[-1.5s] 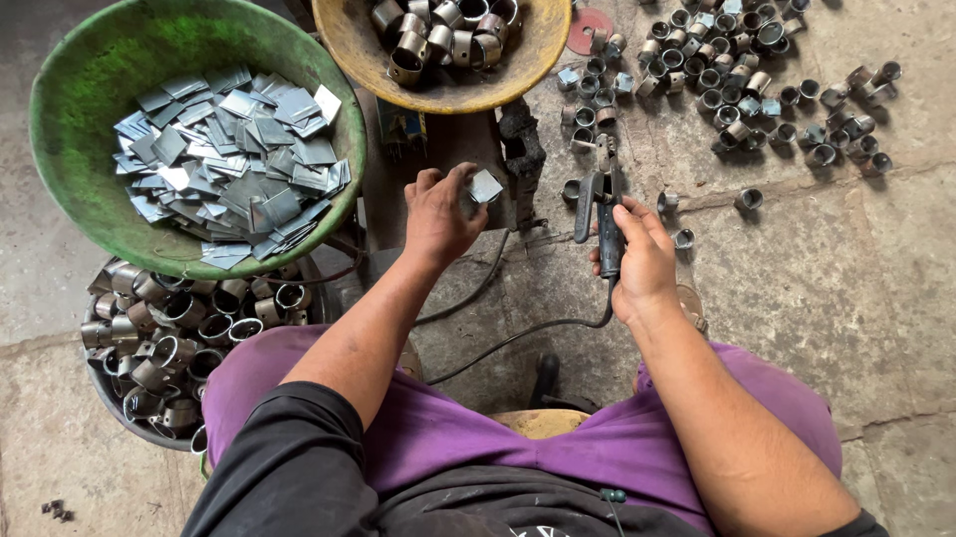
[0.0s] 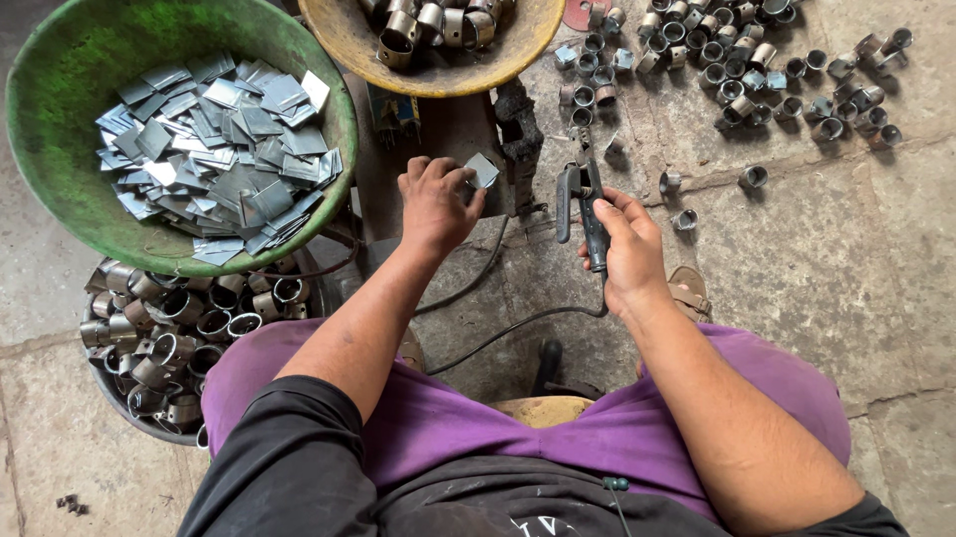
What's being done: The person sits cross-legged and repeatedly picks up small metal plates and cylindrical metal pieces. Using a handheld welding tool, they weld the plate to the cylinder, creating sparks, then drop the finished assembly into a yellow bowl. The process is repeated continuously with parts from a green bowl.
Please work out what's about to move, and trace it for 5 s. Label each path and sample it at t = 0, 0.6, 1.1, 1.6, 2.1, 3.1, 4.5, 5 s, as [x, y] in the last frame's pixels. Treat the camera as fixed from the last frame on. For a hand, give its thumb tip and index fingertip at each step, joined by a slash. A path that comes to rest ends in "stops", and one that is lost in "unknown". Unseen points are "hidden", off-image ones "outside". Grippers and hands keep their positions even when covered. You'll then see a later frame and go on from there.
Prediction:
black welding electrode holder: [590, 206] [586, 209] [564, 214] [552, 219] [552, 220] [571, 216] [587, 195] [582, 206]
left hand: [481, 193]/[470, 175] [481, 192]/[472, 173] [483, 195]/[477, 175] [484, 190]/[477, 179] [486, 200]/[477, 180] [498, 204]/[483, 165] [481, 173]/[467, 177] [483, 177]/[466, 178]
right hand: [600, 204]/[597, 193] [593, 208]/[592, 196] [530, 259]/[577, 202] [525, 266]/[561, 209] [523, 266]/[562, 209] [537, 244]/[581, 194] [588, 226]/[604, 194] [585, 239]/[597, 207]

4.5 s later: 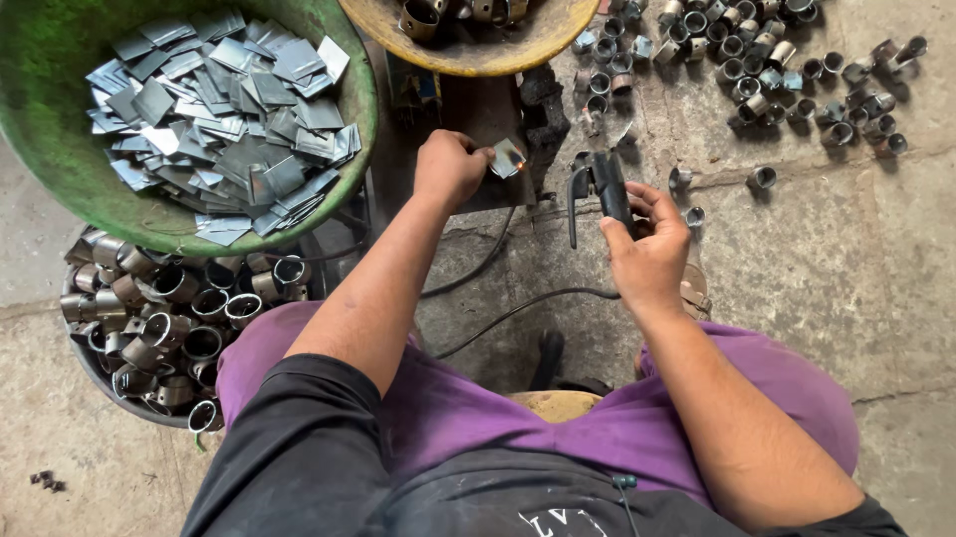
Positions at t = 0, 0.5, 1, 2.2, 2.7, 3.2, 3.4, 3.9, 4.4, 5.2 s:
black welding electrode holder: [608, 186] [602, 197] [533, 238] [534, 237] [525, 234] [620, 174] [676, 164] [684, 166] [704, 168] [777, 171]
short metal cylinder: [505, 163] [505, 163] [505, 163] [505, 163] [505, 163] [505, 163] [505, 163] [523, 158] [501, 137] hidden
small square metal plate: [506, 158] [506, 158] [506, 158] [506, 158] [506, 158] [506, 158] [506, 158] [525, 154] [504, 132] hidden
left hand: [493, 152]/[476, 155] [493, 157]/[473, 156] [446, 62]/[431, 72] [421, 48]/[413, 55] [408, 43]/[402, 46] [465, 109]/[465, 71] [513, 192]/[519, 113] [514, 182]/[526, 107] [514, 159]/[499, 88] outside
right hand: [606, 219]/[625, 187] [601, 231]/[617, 200] [549, 269]/[548, 236] [548, 266]/[549, 234] [545, 268]/[545, 231] [619, 211]/[640, 175] [670, 193]/[693, 164] [679, 198]/[698, 168] [698, 197]/[718, 169] [797, 193]/[767, 171]

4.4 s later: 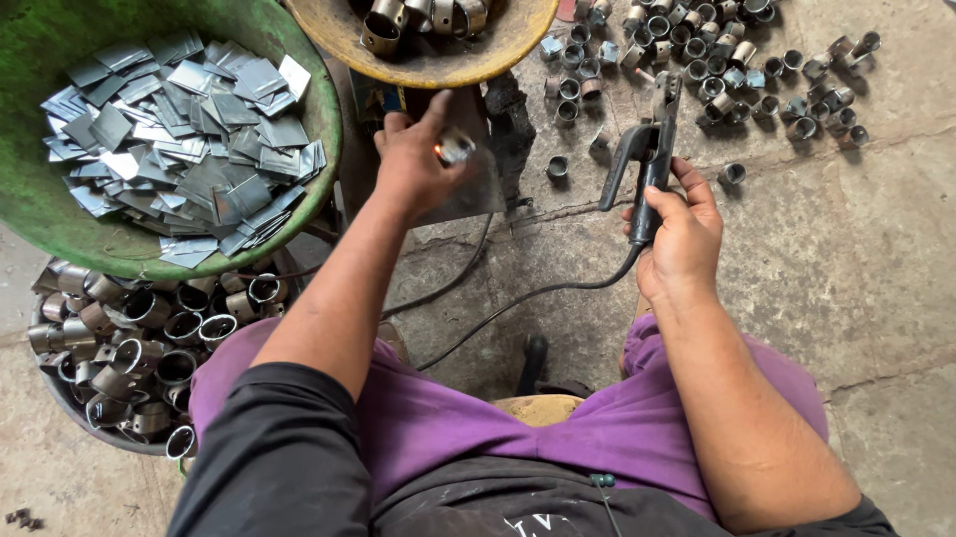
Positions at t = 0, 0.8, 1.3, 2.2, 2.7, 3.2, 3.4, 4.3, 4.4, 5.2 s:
black welding electrode holder: [656, 164] [723, 162] [687, 163] [650, 166] [649, 167] [624, 175] [620, 178] [614, 178] [610, 180] [594, 189]
left hand: [474, 170]/[453, 101] outside/[344, 5] [365, 48]/[388, 1] [443, 198]/[456, 194] [234, 131]/[212, 108] [236, 195]/[234, 173] [219, 184]/[221, 154] [254, 217]/[233, 181] [269, 210]/[238, 177] [463, 198]/[441, 168]
right hand: [653, 193]/[669, 164] [744, 182]/[715, 162] [710, 177]/[696, 155] [667, 181]/[659, 163] [678, 159]/[651, 160] [645, 170]/[627, 175] [635, 171]/[626, 175] [625, 176]/[620, 169] [623, 179]/[619, 170] [607, 190]/[603, 180]

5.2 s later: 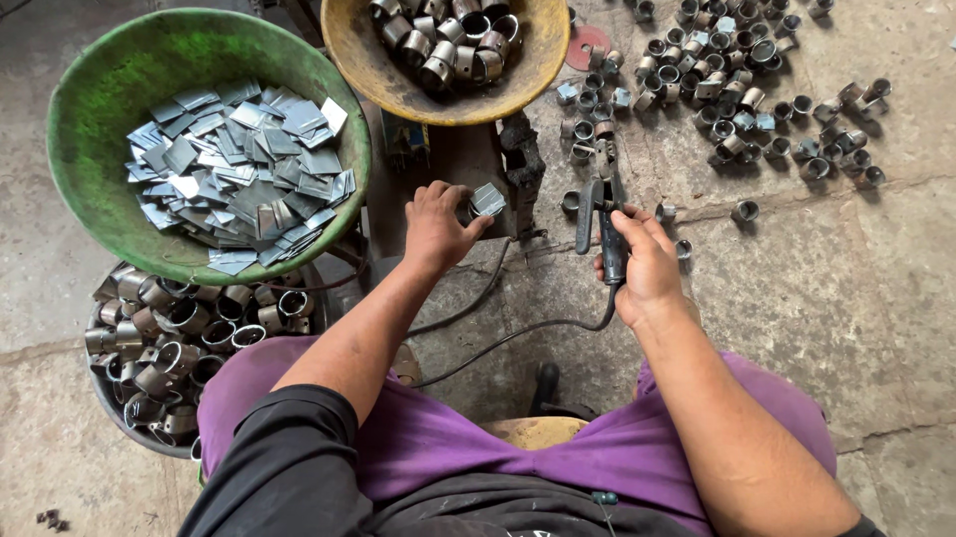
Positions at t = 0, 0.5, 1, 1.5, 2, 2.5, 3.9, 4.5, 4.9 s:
black welding electrode holder: [609, 216] [610, 217] [608, 219] [568, 232] [553, 244] [549, 246] [579, 226] [516, 261] [515, 255]
left hand: [488, 223]/[469, 196] [488, 220]/[466, 194] [491, 225]/[465, 183] [484, 222]/[473, 189] [488, 221]/[481, 211] [491, 226]/[484, 211] [483, 214]/[488, 190] [434, 147]/[430, 122] [433, 151]/[429, 126]
right hand: [620, 217]/[619, 208] [620, 217]/[619, 210] [617, 220]/[616, 210] [536, 279]/[582, 221] [529, 287]/[565, 232] [526, 287]/[561, 235] [556, 253]/[587, 215] [532, 289]/[528, 256] [532, 284]/[529, 252]

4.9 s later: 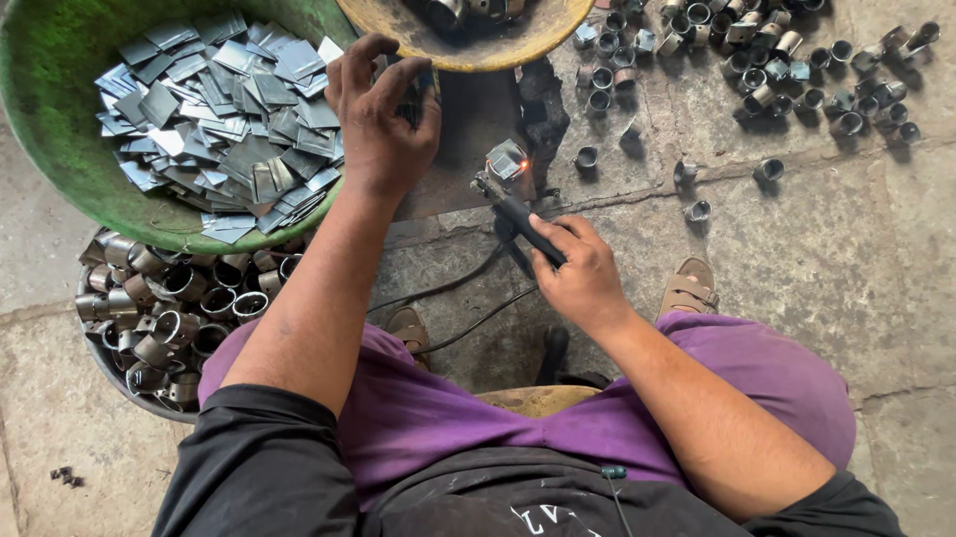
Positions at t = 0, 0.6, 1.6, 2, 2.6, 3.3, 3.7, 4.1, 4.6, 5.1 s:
black welding electrode holder: [518, 221] [520, 228] [867, 123] [877, 148] [790, 178] [727, 163] [613, 169] [600, 186] stops
short metal cylinder: [506, 164] hidden [504, 159] [532, 181] [694, 101] hidden hidden hidden hidden hidden
small square metal plate: [506, 158] hidden [507, 154] [533, 176] [695, 97] hidden hidden hidden hidden hidden
short metal cylinder: hidden hidden hidden hidden hidden [492, 119] [475, 178] stops
left hand: [428, 100]/[424, 68] [427, 100]/[423, 71] [494, 192]/[516, 115] [533, 204]/[552, 139] outside [476, 130]/[466, 92] [476, 202]/[472, 156] [457, 199]/[475, 180] [316, 170]/[317, 122] [307, 167]/[316, 117]
right hand: [535, 253]/[534, 218] [534, 254]/[531, 220] [945, 130]/[864, 117] [928, 123]/[871, 150] [821, 157]/[797, 152] [730, 144]/[717, 152] [589, 177]/[603, 167] [578, 194]/[595, 178] [582, 202]/[602, 183] [577, 198]/[596, 178]

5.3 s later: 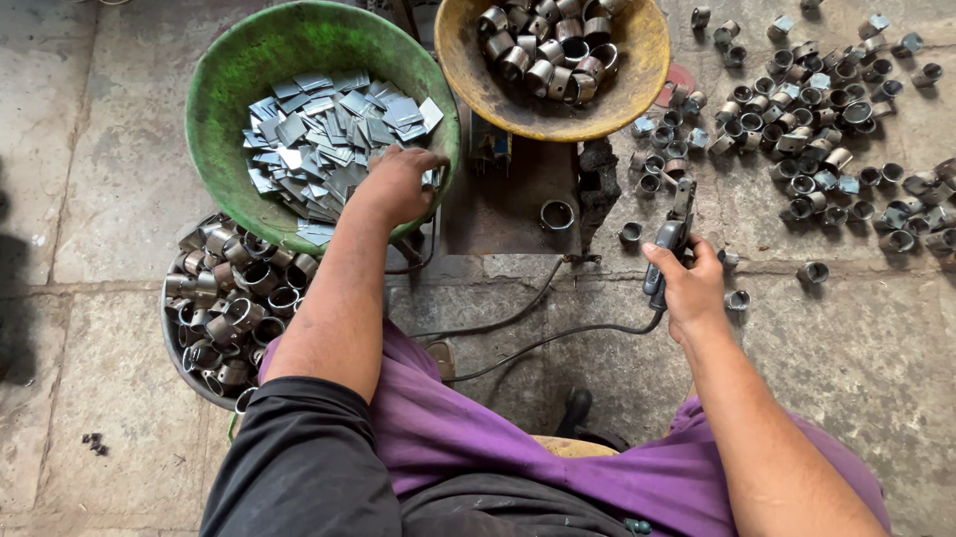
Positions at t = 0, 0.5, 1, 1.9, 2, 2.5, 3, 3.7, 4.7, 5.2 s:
black welding electrode holder: [669, 245] [669, 245] [666, 248] [659, 244] [659, 246] [656, 250] [639, 254] [626, 254] stops
left hand: [424, 197]/[443, 161] [406, 188]/[410, 144] [403, 196]/[409, 182] [562, 240]/[557, 218] [566, 241]/[560, 213] [564, 238]/[556, 197] [564, 240]/[557, 195] [568, 236]/[560, 227] [570, 246]/[561, 230] [558, 256]/[556, 217]
right hand: [647, 247]/[664, 236] [646, 251]/[663, 238] [646, 250]/[661, 239] [630, 255]/[671, 238] [631, 256]/[676, 238] [626, 260]/[664, 243] [608, 275]/[656, 237] [596, 284]/[638, 250] stops

